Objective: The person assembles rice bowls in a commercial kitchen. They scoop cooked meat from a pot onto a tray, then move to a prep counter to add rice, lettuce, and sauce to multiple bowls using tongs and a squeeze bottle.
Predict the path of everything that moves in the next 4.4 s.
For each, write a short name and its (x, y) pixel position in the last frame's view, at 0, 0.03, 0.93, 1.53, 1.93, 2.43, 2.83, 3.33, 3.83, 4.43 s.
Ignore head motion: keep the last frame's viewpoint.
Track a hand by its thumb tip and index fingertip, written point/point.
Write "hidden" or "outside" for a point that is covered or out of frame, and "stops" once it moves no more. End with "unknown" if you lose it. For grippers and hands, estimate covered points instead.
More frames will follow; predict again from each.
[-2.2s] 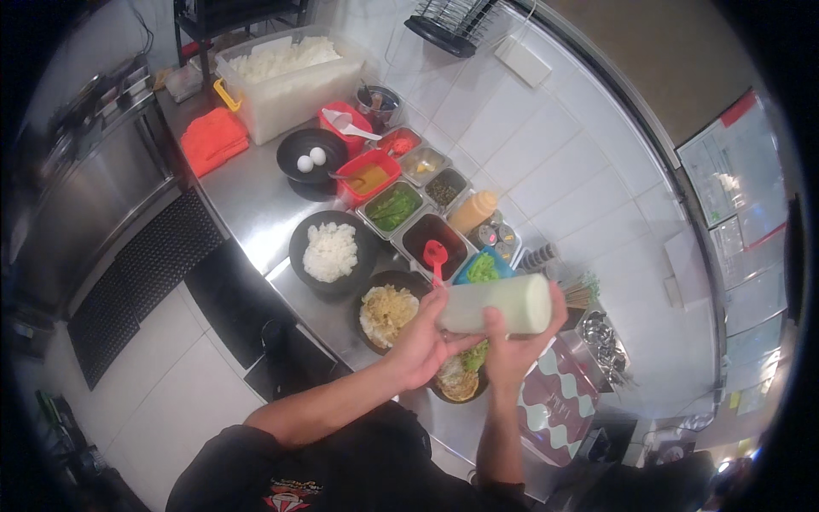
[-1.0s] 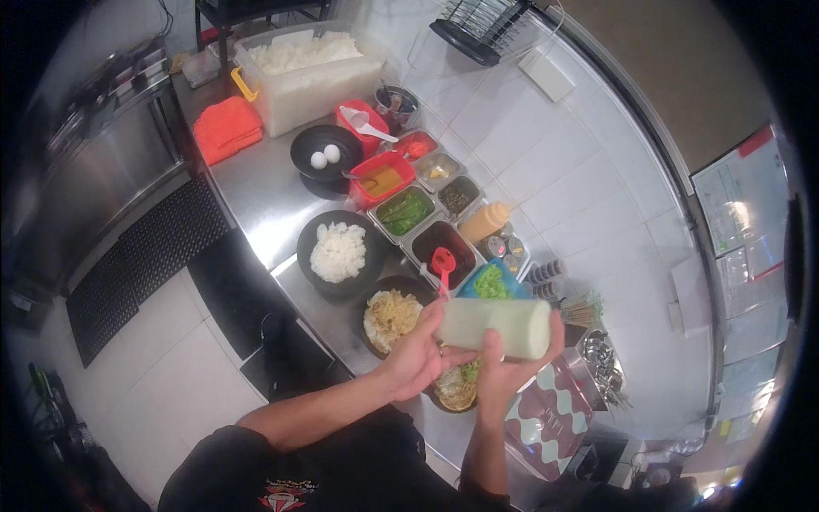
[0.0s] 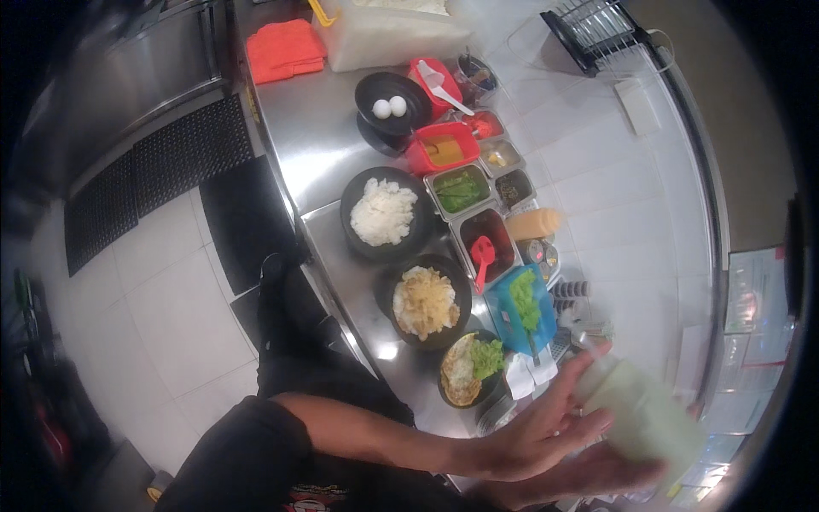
pale mayonnaise squeeze bottle: (636, 416) (618, 417) (490, 303) (484, 297) (505, 291) (516, 302) (524, 314) (526, 324) (517, 359) (535, 352)
left hand: (584, 382)/(585, 337) (561, 359)/(558, 323) (485, 308)/(447, 279) (478, 300)/(440, 280) (497, 295)/(459, 269) (506, 307)/(468, 277) (512, 322)/(476, 289) (515, 333)/(478, 296) (514, 359)/(479, 322) (523, 361)/(492, 322)
right hand: (636, 410)/(660, 385) (596, 377)/(635, 369) (502, 307)/(535, 297) (498, 299)/(530, 288) (516, 291)/(548, 285) (528, 307)/(559, 302) (535, 322)/(567, 318) (537, 331)/(569, 327) (533, 360)/(567, 357) (545, 362)/(573, 360)

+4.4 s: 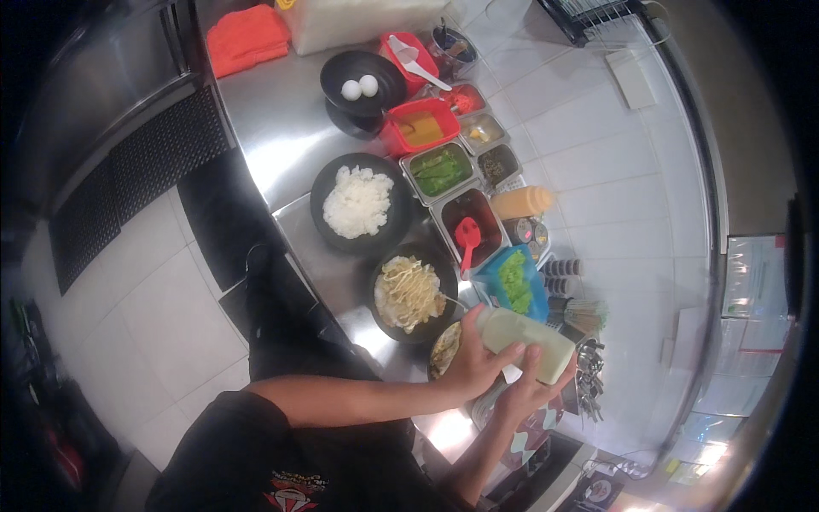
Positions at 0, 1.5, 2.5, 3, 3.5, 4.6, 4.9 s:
pale mayonnaise squeeze bottle: (526, 343) (563, 330) (565, 182) (544, 188) stops
black bowl of rice topped with meat: (411, 293) (411, 293) (411, 293) (409, 295) (376, 229) (419, 144) (468, 160)
left hand: (513, 352)/(479, 311) (543, 379)/(579, 331) (347, 327)/(345, 299) (367, 324)/(375, 294) (319, 273)/(329, 237) (372, 172)/(389, 156) (437, 178)/(449, 166)
right hand: (536, 353)/(565, 350) (522, 334)/(551, 320) (536, 179)/(553, 177) (554, 217)/(557, 206) (483, 188)/(487, 197) (498, 200)/(497, 207) (542, 188)/(542, 191)

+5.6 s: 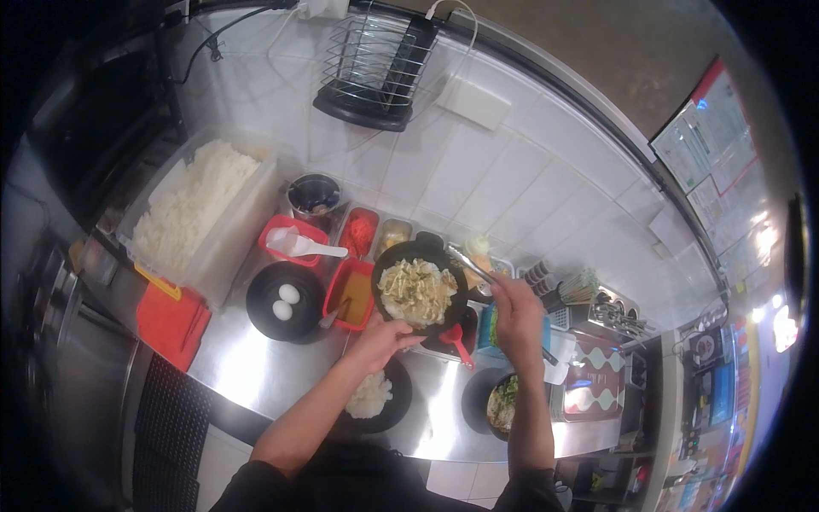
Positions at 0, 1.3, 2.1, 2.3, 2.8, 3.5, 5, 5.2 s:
black bowl of rice topped with meat: (418, 288) (419, 291) (413, 298) (411, 294) (391, 301) (275, 393) (496, 387) (493, 387)
small metal tongs: (475, 269) (466, 273) (458, 291) (467, 296) (485, 288) hidden hidden hidden
seasoning shaker with metal lid: hidden hidden hidden hidden hidden (502, 273) (566, 381) (579, 382)
left hand: (408, 327)/(405, 302) (407, 330)/(408, 305) (399, 338)/(401, 314) (399, 338)/(403, 313) (381, 345)/(378, 315) (274, 446)/(265, 413) (491, 430)/(471, 398) (490, 430)/(473, 398)
right hand: (498, 290)/(495, 279) (494, 297)/(493, 283) (490, 310)/(489, 290) (492, 322)/(497, 298) (483, 322)/(490, 303) (494, 283)/(501, 278) (563, 390)/(562, 374) (577, 386)/(578, 372)

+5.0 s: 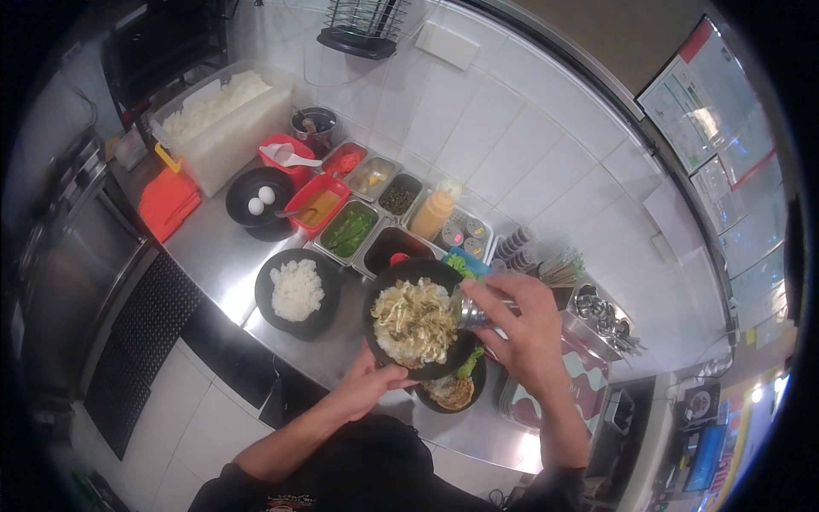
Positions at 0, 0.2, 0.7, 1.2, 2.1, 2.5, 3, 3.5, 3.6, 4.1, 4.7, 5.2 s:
black bowl of rice topped with meat: (420, 320) (416, 317) (420, 315) (371, 330) (368, 344) (372, 339) stops
small metal tongs: hidden hidden hidden hidden hidden hidden hidden hidden hidden (384, 201) (355, 187) (398, 182)
seasoning shaker with metal lid: (486, 310) (504, 316) (509, 290) (508, 233) (477, 229) hidden hidden hidden hidden hidden hidden hidden
left hand: (403, 370)/(394, 329) (399, 368)/(395, 328) (401, 365)/(398, 326) (346, 376)/(344, 345) (343, 386)/(340, 363) (339, 375)/(341, 364) (252, 372)/(252, 362) (221, 262)/(225, 257) stops
right hand: (488, 331)/(474, 285) (508, 331)/(496, 289) (494, 316)/(514, 266) (488, 227)/(507, 219) (478, 245)/(479, 234) (429, 250)/(430, 242) (398, 225)/(410, 221) (416, 225)/(421, 219) (406, 231)/(413, 230) (378, 199)/(391, 197) (359, 188)/(364, 191) (406, 181)/(416, 183)

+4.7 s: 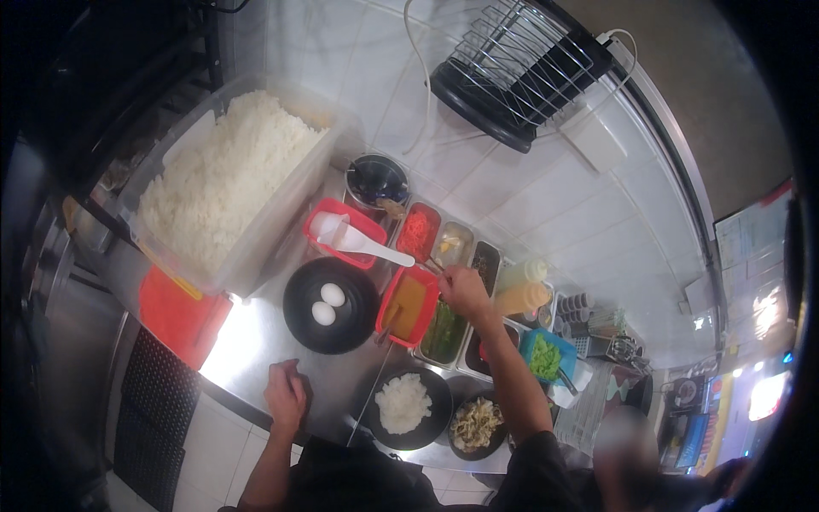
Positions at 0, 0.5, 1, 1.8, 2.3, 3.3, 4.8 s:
small metal tongs: (436, 268) (473, 249) (469, 237) (467, 242) (476, 243) (505, 403) (453, 279)
yellow lemon wedge: hidden hidden (452, 242) (449, 242) (453, 243) (491, 403) (492, 399)
left hand: (292, 373)/(293, 363) (292, 374)/(293, 362) (293, 376)/(294, 363) (293, 374)/(294, 362) (293, 374)/(294, 361) (286, 394)/(279, 385) (296, 393)/(289, 388)
right hand: (444, 273)/(446, 270) (484, 251)/(492, 250) (480, 240)/(484, 238) (479, 245)/(484, 246) (486, 246)/(488, 246) (524, 402)/(517, 411) (458, 282)/(462, 281)

